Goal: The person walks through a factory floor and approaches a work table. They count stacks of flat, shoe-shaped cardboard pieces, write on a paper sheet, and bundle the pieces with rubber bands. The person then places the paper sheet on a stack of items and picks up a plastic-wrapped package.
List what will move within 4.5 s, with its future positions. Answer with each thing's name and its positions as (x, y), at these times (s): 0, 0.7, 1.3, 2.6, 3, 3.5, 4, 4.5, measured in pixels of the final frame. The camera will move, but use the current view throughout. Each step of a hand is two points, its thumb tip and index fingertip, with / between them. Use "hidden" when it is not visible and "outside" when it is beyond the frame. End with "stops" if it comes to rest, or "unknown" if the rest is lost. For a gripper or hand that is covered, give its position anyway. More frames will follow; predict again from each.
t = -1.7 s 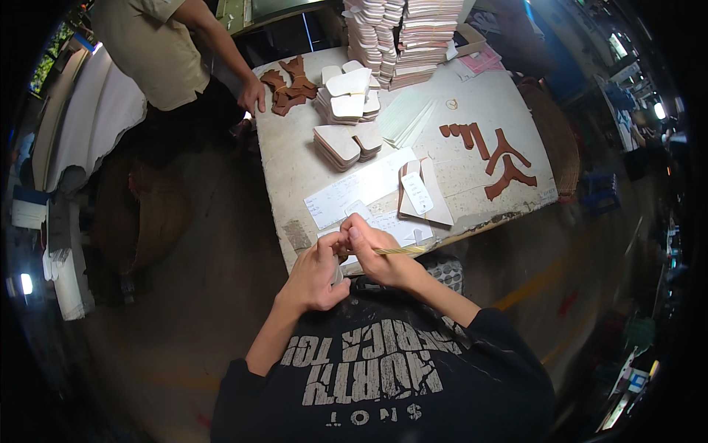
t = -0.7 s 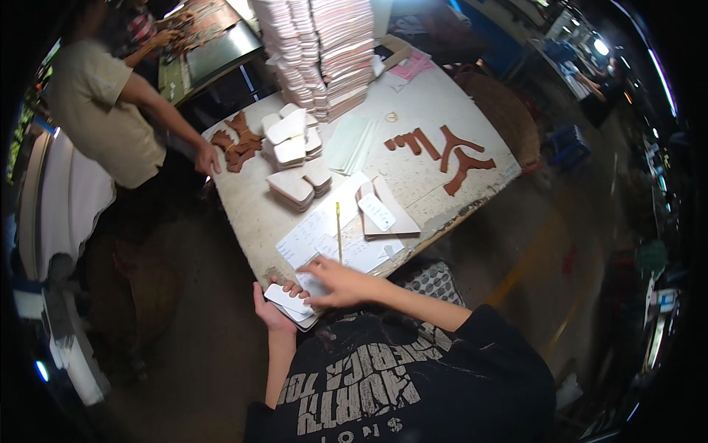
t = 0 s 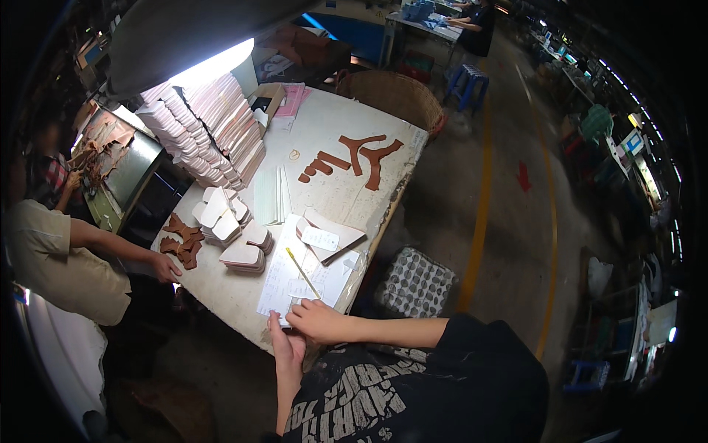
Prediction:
white smartphone: (283, 321) (364, 215) (358, 217) stops
yellow pen: (303, 272) (303, 272) (295, 262) (321, 308) (306, 293) (310, 298) (293, 225) (245, 220)
small white paper label: (299, 288) (299, 288) (299, 288) (323, 312) (310, 297) (307, 295) (290, 230) (241, 227)
left hand: (264, 313)/(277, 309) (285, 327)/(278, 321) (303, 311)/(291, 300) (312, 315)/(306, 311) (282, 317)/(273, 310) (222, 231)/(216, 222) (224, 217)/(220, 218) (224, 214)/(221, 214)
right hand: (299, 331)/(295, 322) (375, 214)/(379, 207) (302, 283)/(298, 271) (325, 312)/(318, 299) (321, 296)/(316, 277) (326, 292)/(313, 275) (299, 239)/(296, 223) (259, 234)/(257, 219)

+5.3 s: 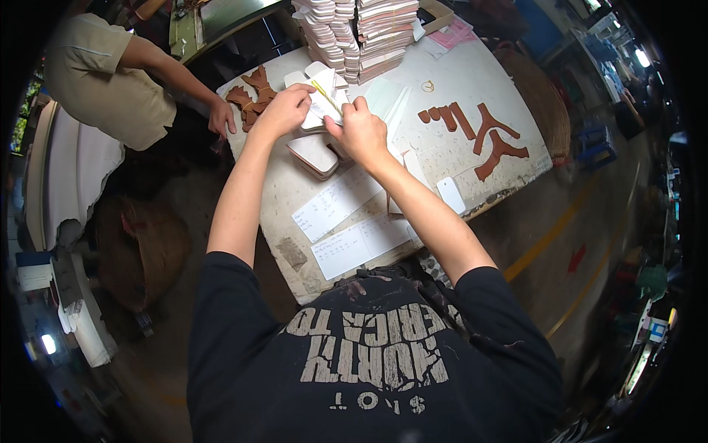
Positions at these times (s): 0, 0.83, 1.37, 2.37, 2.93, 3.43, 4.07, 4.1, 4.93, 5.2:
yellow pen: (330, 101) (407, 192) (441, 206) (422, 198) (385, 232) (365, 218) (276, 251) (282, 248) (377, 160) outside
long handwritten paper sheet: (336, 202) (336, 202) (336, 202) (336, 202) (349, 195) (268, 258) (204, 279) (206, 275) (260, 80) outside
small white paper label: hidden (400, 197) (434, 214) (415, 205) (421, 209) stops
left hand: (308, 100)/(310, 101) (372, 208)/(376, 201) (414, 208)/(409, 208) (396, 191)/(392, 190) (320, 228)/(302, 210) (222, 280)/(223, 272) (173, 283)/(179, 275) (170, 277)/(178, 268) (229, 83)/(245, 80) outside
right hand: (326, 121)/(347, 117) (402, 212)/(415, 189) (433, 226)/(447, 207) (429, 218)/(428, 195) (397, 240)/(395, 235) (369, 228)/(374, 226) (270, 257)/(276, 254) (271, 257)/(279, 250) (349, 181)/(370, 168) outside

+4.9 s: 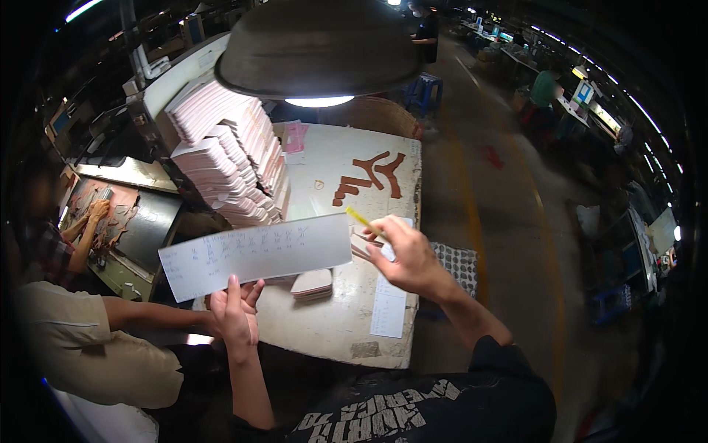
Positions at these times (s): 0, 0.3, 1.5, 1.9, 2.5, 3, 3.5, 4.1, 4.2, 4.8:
yellow pen: (370, 226) (276, 140) hidden hidden hidden (175, 156) (418, 357) hidden hidden hidden
long handwritten paper sheet: (257, 255) (180, 189) (138, 77) (143, 75) (143, 74) (137, 66) (137, 66) hidden hidden hidden
left hand: (233, 276)/(239, 267) (157, 214)/(159, 204) (127, 92)/(126, 86) (125, 90)/(123, 86) (123, 88)/(123, 84) (124, 118)/(129, 110) (328, 340)/(332, 337) (374, 333)/(368, 332) (368, 334)/(364, 332) (346, 348)/(340, 347)
right hand: (369, 247)/(370, 233) (243, 163)/(235, 148) (131, 35)/(134, 33) (132, 33)/(137, 32) (131, 36)/(136, 34) (170, 157)/(172, 147) (413, 365)/(414, 367) (467, 418)/(464, 421) (479, 417)/(475, 420) (534, 354)/(528, 360)

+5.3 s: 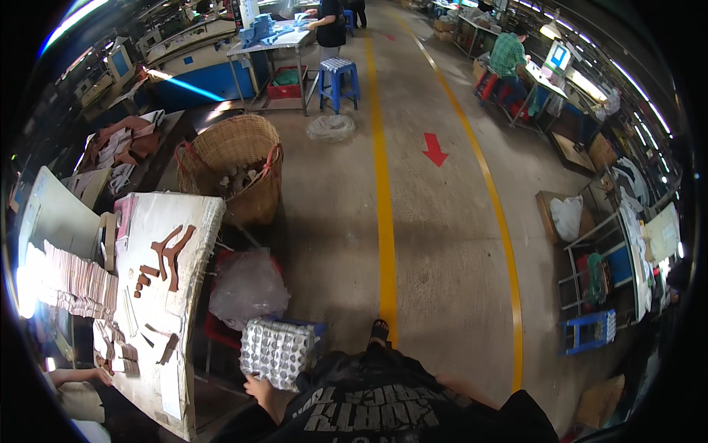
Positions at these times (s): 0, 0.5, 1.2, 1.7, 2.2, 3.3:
yellow pen: hidden (422, 306) (396, 244) (379, 205) (310, 196) (199, 212)
clear plastic bag: (248, 288) (248, 288) (248, 288) (257, 280) (271, 267) (288, 372)
left hand: (261, 379)/(255, 376) (284, 336)/(285, 335) (280, 307)/(280, 307) (275, 304)/(276, 311) (300, 308)/(309, 315) (393, 417)/(374, 417)
right hand: (423, 383)/(421, 386) (421, 318)/(422, 319) (350, 260)/(349, 258) (373, 208)/(372, 208) (295, 195)/(286, 193) (287, 261)/(281, 262)

